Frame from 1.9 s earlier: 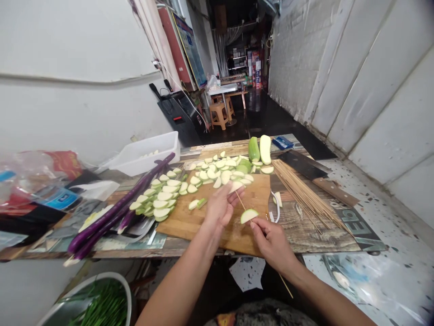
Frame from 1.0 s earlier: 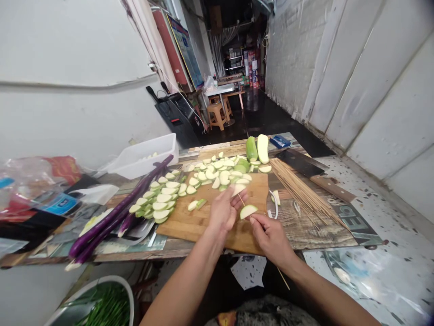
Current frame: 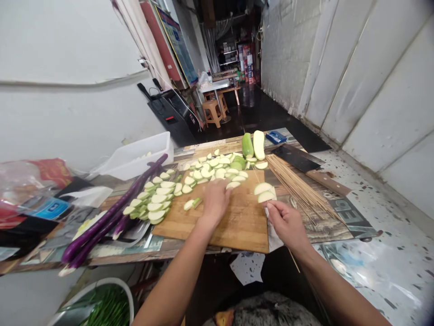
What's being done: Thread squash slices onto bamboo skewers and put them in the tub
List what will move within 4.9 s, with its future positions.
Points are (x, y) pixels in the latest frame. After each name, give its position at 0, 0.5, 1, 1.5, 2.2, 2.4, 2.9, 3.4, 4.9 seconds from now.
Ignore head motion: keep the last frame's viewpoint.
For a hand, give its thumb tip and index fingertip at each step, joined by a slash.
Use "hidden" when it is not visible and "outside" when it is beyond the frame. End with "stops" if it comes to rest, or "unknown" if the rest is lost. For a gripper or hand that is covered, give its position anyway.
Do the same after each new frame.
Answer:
bamboo skewer: (278, 226) (275, 226) (260, 232) (256, 235) (256, 236) (257, 236) (256, 236) (256, 236) (252, 235)
half-moon squash slice: (266, 197) (263, 200) (248, 214) (243, 218) (243, 218) (243, 218) (243, 219) (243, 217) (241, 213)
half-moon squash slice: (262, 188) (258, 192) (243, 205) (238, 210) (238, 210) (238, 210) (238, 210) (238, 209) (235, 205)
half-moon squash slice: (233, 185) (235, 185) (226, 182) (221, 186) (220, 186) (220, 186) (219, 187) (223, 184) (225, 185)
left hand: (232, 188)/(232, 182) (237, 186)/(230, 188) (225, 183)/(226, 178) (218, 183)/(219, 180) (218, 182)/(218, 181) (218, 182)/(218, 180) (219, 183)/(219, 181) (224, 181)/(223, 179) (222, 181)/(223, 181)
right hand: (268, 205)/(262, 206) (265, 209)/(258, 209) (253, 222)/(247, 226) (248, 226)/(242, 232) (248, 226)/(242, 230) (248, 226)/(243, 231) (248, 226)/(243, 234) (247, 225)/(243, 233) (245, 222)/(239, 227)

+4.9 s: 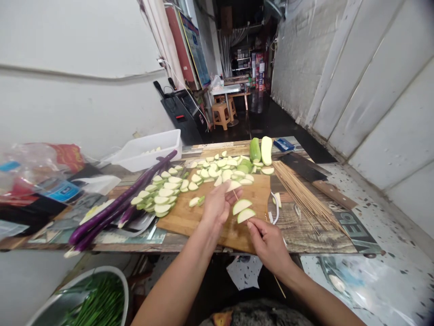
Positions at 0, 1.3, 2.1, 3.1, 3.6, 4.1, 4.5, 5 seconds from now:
bamboo skewer: (256, 237) (281, 226) (283, 230) (250, 225) (248, 222) (246, 226) stops
half-moon squash slice: (246, 215) (274, 202) (276, 209) (244, 203) (240, 200) (238, 206) stops
half-moon squash slice: (241, 206) (271, 194) (271, 200) (238, 193) (234, 193) (233, 193) (236, 193) (233, 201)
half-moon squash slice: (233, 186) (267, 185) (267, 191) (234, 185) (229, 185) (225, 186) (228, 185) (225, 188)
small squash slice: hidden hidden (251, 185) (223, 197) (223, 197) hidden hidden hidden
left hand: (231, 181)/(231, 181) (236, 180)/(236, 173) (251, 188)/(251, 182) (246, 199)/(248, 204) (240, 197)/(241, 198) (231, 187)/(234, 190) (236, 189)/(238, 191) (222, 181)/(225, 180)
right hand: (250, 224)/(244, 228) (275, 212)/(268, 213) (278, 219)/(271, 220) (245, 215)/(239, 218) (244, 219)/(236, 218) (244, 218)/(237, 217) (245, 218)/(237, 216) (244, 220)/(237, 221)

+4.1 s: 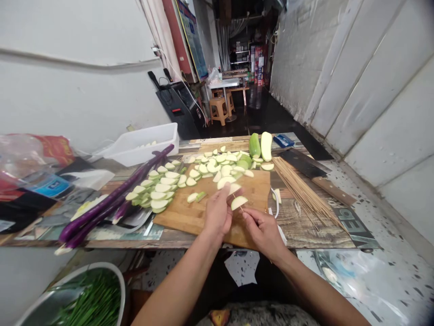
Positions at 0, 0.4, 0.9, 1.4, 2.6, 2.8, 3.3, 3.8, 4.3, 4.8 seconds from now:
bamboo skewer: (247, 223) (249, 223) (248, 223) (252, 219) (253, 231) stops
half-moon squash slice: (239, 202) (240, 202) (239, 204) (243, 200) (244, 218) stops
half-moon squash slice: (233, 189) (236, 189) (234, 197) (238, 192) (237, 210) stops
half-moon squash slice: (226, 182) (228, 181) (226, 184) (232, 184) (231, 202) stops
left hand: (232, 183)/(234, 186) (237, 184)/(238, 187) (222, 177)/(225, 176) (220, 175)/(226, 176) (213, 180)/(214, 178) (214, 180)/(215, 179) (215, 180)/(217, 179) (216, 180)/(216, 178) (216, 179)/(216, 178) (220, 179)/(220, 177)
right hand: (245, 214)/(237, 213) (246, 214)/(238, 213) (245, 216)/(237, 218) (251, 212)/(244, 208) (252, 231)/(244, 230) stops

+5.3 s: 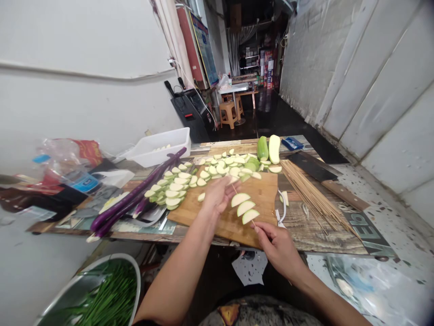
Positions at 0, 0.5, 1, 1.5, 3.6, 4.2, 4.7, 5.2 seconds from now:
small squash slice: (233, 180) (236, 181) (238, 182) (241, 186) hidden hidden hidden hidden
left hand: (232, 177)/(231, 177) (235, 179)/(233, 179) (237, 180)/(236, 179) (242, 182)/(243, 183) unknown
right hand: (258, 228)/(250, 229) (258, 227)/(250, 226) (259, 228)/(251, 225) (259, 223)/(251, 224) (155, 144)/(159, 141) (295, 166)/(297, 167) (308, 181)/(310, 185) (311, 170)/(313, 173)

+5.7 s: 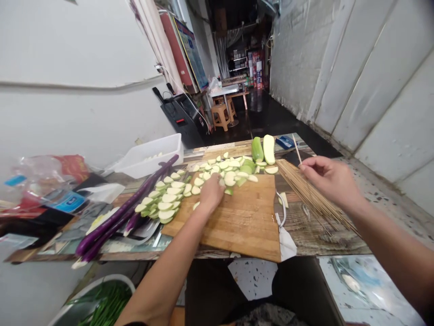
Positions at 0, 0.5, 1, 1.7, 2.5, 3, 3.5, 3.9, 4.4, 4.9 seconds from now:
bamboo skewer: (305, 177) (269, 260) (265, 253) (265, 254) (266, 257) (266, 260) (268, 261) (267, 261) (268, 261) (262, 252)
half-moon squash slice: (222, 182) (228, 193) (227, 193) (228, 195) (232, 196) (234, 198) (237, 200) (238, 202) (239, 204) (224, 200)
left hand: (223, 185)/(221, 177) (226, 192)/(227, 191) (224, 191)/(226, 190) (225, 193)/(227, 191) (229, 194)/(231, 193) (232, 196)/(232, 194) (234, 198)/(235, 196) (235, 199)/(237, 198) (237, 202)/(238, 200) (219, 198)/(221, 198)
right hand: (301, 167)/(301, 168) (250, 228)/(242, 221) (247, 224)/(239, 214) (246, 225)/(239, 214) (246, 223)/(239, 223) (246, 222)/(238, 223) (247, 223)/(238, 223) (247, 222)/(239, 226) (246, 221)/(237, 223) (249, 234)/(241, 240)

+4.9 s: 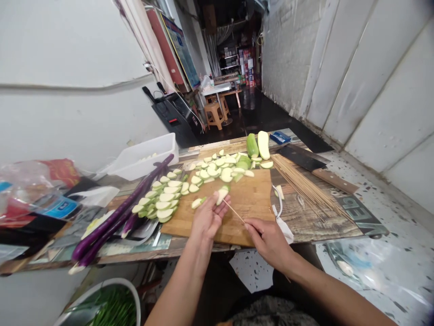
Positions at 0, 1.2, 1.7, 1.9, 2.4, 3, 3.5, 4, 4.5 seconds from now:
bamboo skewer: (261, 241) (282, 209) (275, 218) (266, 226) (262, 228) (263, 229) stops
half-moon squash slice: (222, 195) (272, 190) (264, 197) (253, 205) (247, 208) stops
half-moon squash slice: hidden hidden (238, 176) (230, 182) (225, 183) (227, 184) (231, 187) (234, 183) (237, 186)
right hand: (248, 226)/(241, 232) (278, 202)/(272, 203) (271, 211)/(264, 213) (262, 220)/(255, 222) (257, 222)/(249, 225) (257, 222)/(249, 224) (256, 221)/(250, 228) (256, 222)/(249, 223) (257, 219)/(250, 222)

